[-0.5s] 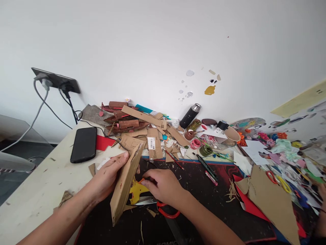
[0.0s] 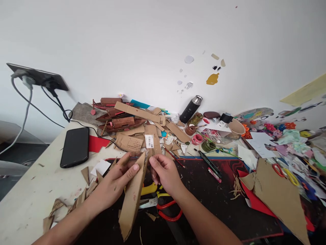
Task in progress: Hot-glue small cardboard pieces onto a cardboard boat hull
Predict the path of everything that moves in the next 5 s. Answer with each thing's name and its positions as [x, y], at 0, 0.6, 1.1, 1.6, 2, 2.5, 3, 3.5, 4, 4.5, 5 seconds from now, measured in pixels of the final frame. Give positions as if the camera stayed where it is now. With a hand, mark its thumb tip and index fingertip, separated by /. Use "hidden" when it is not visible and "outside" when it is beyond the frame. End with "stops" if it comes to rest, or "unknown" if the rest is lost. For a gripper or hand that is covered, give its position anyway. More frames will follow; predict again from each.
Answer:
cardboard boat hull: [133, 194] [136, 181] [135, 179] [136, 180] [136, 180] [136, 180] [136, 181] [137, 185] [144, 182] [152, 173] [153, 176]
left hand: [143, 165]/[143, 155] [142, 156]/[143, 150] [142, 156]/[143, 154] [144, 155]/[146, 154] [144, 157]/[147, 155] [146, 157]/[147, 155] [145, 158]/[146, 155] [147, 160]/[148, 156] [156, 154]/[156, 153] [165, 148]/[162, 148] [165, 157]/[161, 148]
right hand: [150, 157]/[151, 167] [149, 148]/[149, 159] [149, 149]/[149, 160] [149, 149]/[149, 161] [150, 150]/[150, 161] [150, 150]/[150, 161] [151, 151]/[151, 161] [154, 152]/[153, 162] [163, 149]/[160, 159] [172, 144]/[167, 154] [173, 146]/[167, 156]

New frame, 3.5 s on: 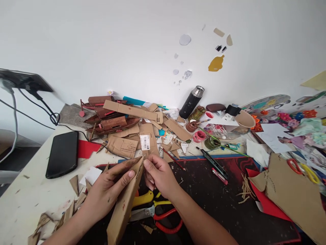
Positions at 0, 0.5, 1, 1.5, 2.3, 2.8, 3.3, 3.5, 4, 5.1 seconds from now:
cardboard boat hull: [125, 201] [133, 198] [143, 185] [144, 189] [132, 197] [126, 202] [117, 164] [117, 163] [112, 166] [130, 144]
yellow hot glue gun: [140, 200] [140, 200] [140, 200] [140, 200] [140, 200] [140, 200] [140, 200] [127, 203] [125, 200] [164, 153]
left hand: [136, 170]/[141, 162] [147, 163]/[150, 158] [158, 154]/[158, 151] [159, 165]/[156, 151] [159, 164]/[155, 165] [159, 168]/[153, 172] [133, 160]/[129, 159] [130, 161]/[128, 159] [123, 165]/[124, 162] [141, 144]/[140, 144]
right hand: [144, 159]/[146, 169] [155, 156]/[155, 165] [167, 150]/[163, 158] [168, 151]/[162, 160] [158, 161]/[154, 169] [156, 164]/[152, 173] [139, 180]/[142, 186] [129, 210]/[133, 196] [129, 211]/[133, 196] [157, 159]/[157, 168]

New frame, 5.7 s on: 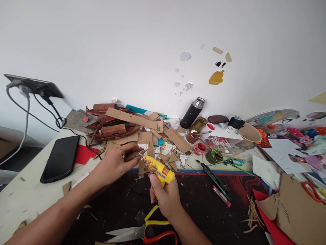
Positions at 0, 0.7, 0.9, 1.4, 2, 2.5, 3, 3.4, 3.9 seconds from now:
right hand: [150, 174]/[148, 181] [151, 172]/[150, 183] [152, 171]/[151, 179] [155, 169]/[152, 178] [150, 172]/[149, 183] [151, 172]/[150, 181] [151, 171]/[150, 179] [152, 169]/[153, 180] [150, 174]/[150, 180]

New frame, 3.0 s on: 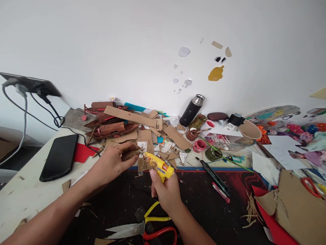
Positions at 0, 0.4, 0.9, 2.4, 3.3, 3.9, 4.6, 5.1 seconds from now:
right hand: [150, 168]/[149, 177] [151, 167]/[152, 177] [149, 171]/[149, 177] [150, 169]/[150, 177] [151, 167]/[151, 178] [154, 165]/[157, 180] [152, 165]/[154, 179] [151, 166]/[155, 182]

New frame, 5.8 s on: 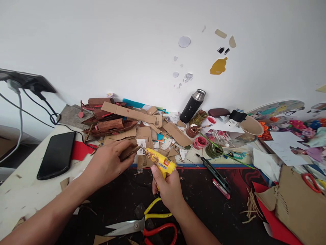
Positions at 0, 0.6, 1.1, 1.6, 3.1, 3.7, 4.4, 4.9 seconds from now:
yellow hot glue gun: [160, 161] [161, 160] [161, 161] [158, 165] [153, 167] [153, 168] [154, 168] [156, 166]
right hand: [151, 165]/[154, 179] [151, 163]/[155, 178] [150, 163]/[154, 177] [149, 168]/[150, 178] [144, 171]/[146, 181] [143, 171]/[149, 188] [145, 171]/[147, 188] [147, 169]/[150, 185]

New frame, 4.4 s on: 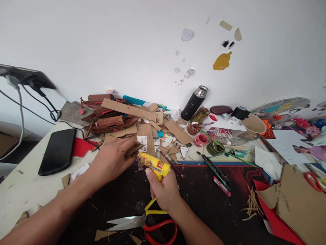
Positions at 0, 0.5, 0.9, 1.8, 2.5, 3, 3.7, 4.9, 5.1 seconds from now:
right hand: [145, 168]/[148, 185] [148, 166]/[151, 182] [145, 168]/[143, 177] [144, 169]/[142, 176] [143, 170]/[142, 177] [142, 170]/[139, 177] unknown

